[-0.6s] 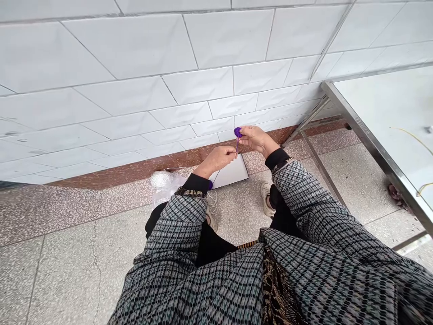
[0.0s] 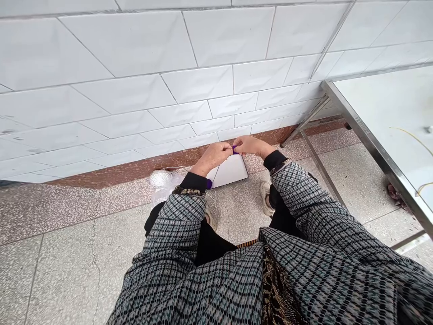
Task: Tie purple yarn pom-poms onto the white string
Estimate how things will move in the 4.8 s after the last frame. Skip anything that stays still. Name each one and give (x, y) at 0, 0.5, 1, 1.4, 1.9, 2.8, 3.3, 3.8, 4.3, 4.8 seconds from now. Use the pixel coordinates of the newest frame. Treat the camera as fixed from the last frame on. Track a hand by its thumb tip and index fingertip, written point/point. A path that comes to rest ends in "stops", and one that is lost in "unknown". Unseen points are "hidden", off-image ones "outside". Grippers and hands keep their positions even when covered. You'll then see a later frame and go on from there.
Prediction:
larger purple yarn ball: (235, 150) (236, 144) (235, 141) (234, 148) (236, 139) (234, 149) (234, 136) (234, 145) (234, 142) (235, 140)
right hand: (234, 153)/(234, 149) (232, 144)/(233, 140) (235, 143)/(233, 140) (233, 150)/(232, 144) (234, 141)/(233, 136) (235, 152)/(234, 149) (232, 134)/(235, 134) (234, 148)/(233, 144) (231, 143)/(233, 139) (234, 141)/(234, 138)

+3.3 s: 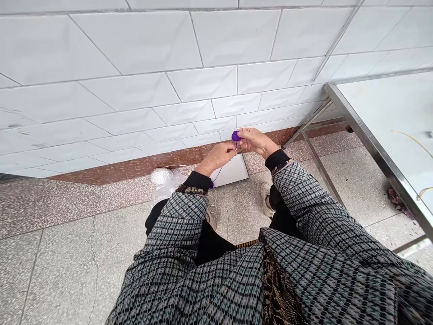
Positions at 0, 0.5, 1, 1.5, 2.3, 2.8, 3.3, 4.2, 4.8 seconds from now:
larger purple yarn ball: (235, 136) (236, 145) (236, 142) (237, 140) (236, 150) (238, 140) (236, 138) (235, 141) (237, 141)
smaller purple yarn ball: (212, 184) (212, 184) (212, 184) (212, 184) (212, 184) (216, 176) stops
right hand: (234, 135)/(237, 134) (235, 148)/(235, 144) (233, 143)/(235, 139) (235, 141)/(235, 138) (235, 152)/(235, 148) (234, 139)/(237, 135) (235, 138)/(239, 135) (235, 140)/(235, 137) (232, 141)/(235, 138)

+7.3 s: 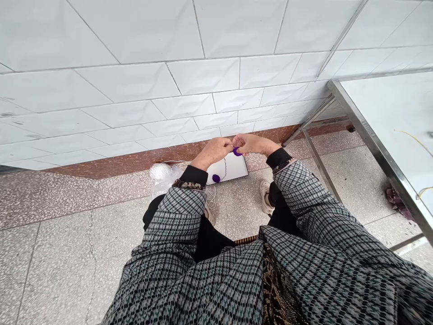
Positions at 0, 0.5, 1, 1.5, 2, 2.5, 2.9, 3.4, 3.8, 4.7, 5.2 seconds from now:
larger purple yarn ball: (237, 152) (237, 133) (238, 152) (238, 133) (238, 151) (236, 137) (237, 137) (237, 141) (236, 134) (236, 150) (237, 170)
left hand: (231, 147)/(228, 153) (238, 151)/(238, 156) (232, 147)/(231, 152) (235, 148)/(234, 153) (232, 147)/(230, 152) (234, 144)/(230, 150) (235, 149)/(234, 154) (232, 143)/(230, 149) (235, 145)/(232, 151) (235, 163)/(234, 168) (230, 167)/(228, 173)
right hand: (237, 154)/(233, 147) (235, 133)/(235, 130) (238, 155)/(235, 150) (238, 132)/(236, 128) (237, 154)/(236, 151) (235, 137)/(236, 134) (234, 137)/(235, 134) (233, 144)/(235, 140) (235, 133)/(236, 134) (236, 150)/(235, 149) (236, 173)/(236, 170)

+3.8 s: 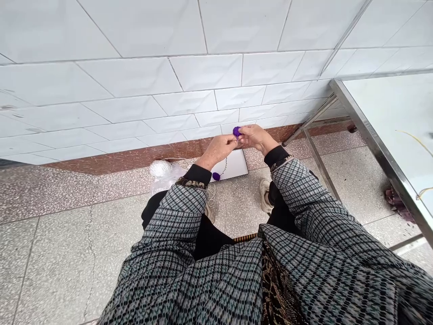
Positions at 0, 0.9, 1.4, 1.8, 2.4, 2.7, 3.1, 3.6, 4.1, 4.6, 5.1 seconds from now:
larger purple yarn ball: (237, 132) (237, 148) (237, 168) (235, 148) (236, 161) (233, 153) (234, 151) (236, 151) (239, 167) (233, 154) (238, 167)
left hand: (236, 143)/(233, 150) (235, 161)/(235, 166) (230, 165)/(228, 171) (235, 168)/(235, 173) (231, 163)/(231, 169) (230, 163)/(229, 168) (234, 168)/(234, 173) (234, 167)/(234, 172) (230, 163)/(230, 168) (234, 166)/(233, 171) (232, 166)/(231, 172)
right hand: (236, 131)/(237, 132) (236, 148)/(236, 147) (236, 171)/(236, 168) (235, 146)/(236, 145) (233, 163)/(231, 159) (231, 152)/(232, 151) (232, 152)/(234, 148) (234, 151)/(235, 150) (239, 170)/(238, 166) (232, 154)/(233, 151) (237, 170)/(235, 169)

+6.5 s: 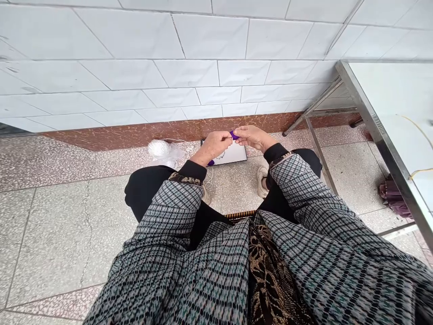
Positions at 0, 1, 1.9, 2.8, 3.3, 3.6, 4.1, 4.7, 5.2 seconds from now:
larger purple yarn ball: (234, 135) (235, 149) (237, 132) (237, 130) (234, 134) (235, 145) (236, 129) (237, 143) (235, 134)
right hand: (231, 134)/(233, 134) (234, 151)/(232, 143) (232, 131)/(235, 129) (236, 130)/(234, 126) (230, 136)/(232, 131) (234, 150)/(234, 146) (235, 128)/(236, 127) (236, 147)/(236, 142) (231, 135)/(234, 130)

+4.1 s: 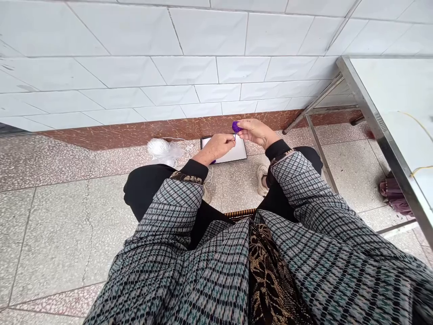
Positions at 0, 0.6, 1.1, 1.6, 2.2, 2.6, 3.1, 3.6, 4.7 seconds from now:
larger purple yarn ball: (236, 126) (237, 141) (235, 132) (235, 131) (236, 143) (236, 138) (236, 138) (238, 122) (235, 129)
right hand: (235, 126)/(236, 125) (236, 145)/(236, 140) (231, 133)/(233, 128) (233, 132)/(232, 129) (233, 146)/(233, 142) (234, 138)/(233, 136) (233, 139)/(233, 133) (236, 121)/(239, 120) (232, 127)/(234, 124)

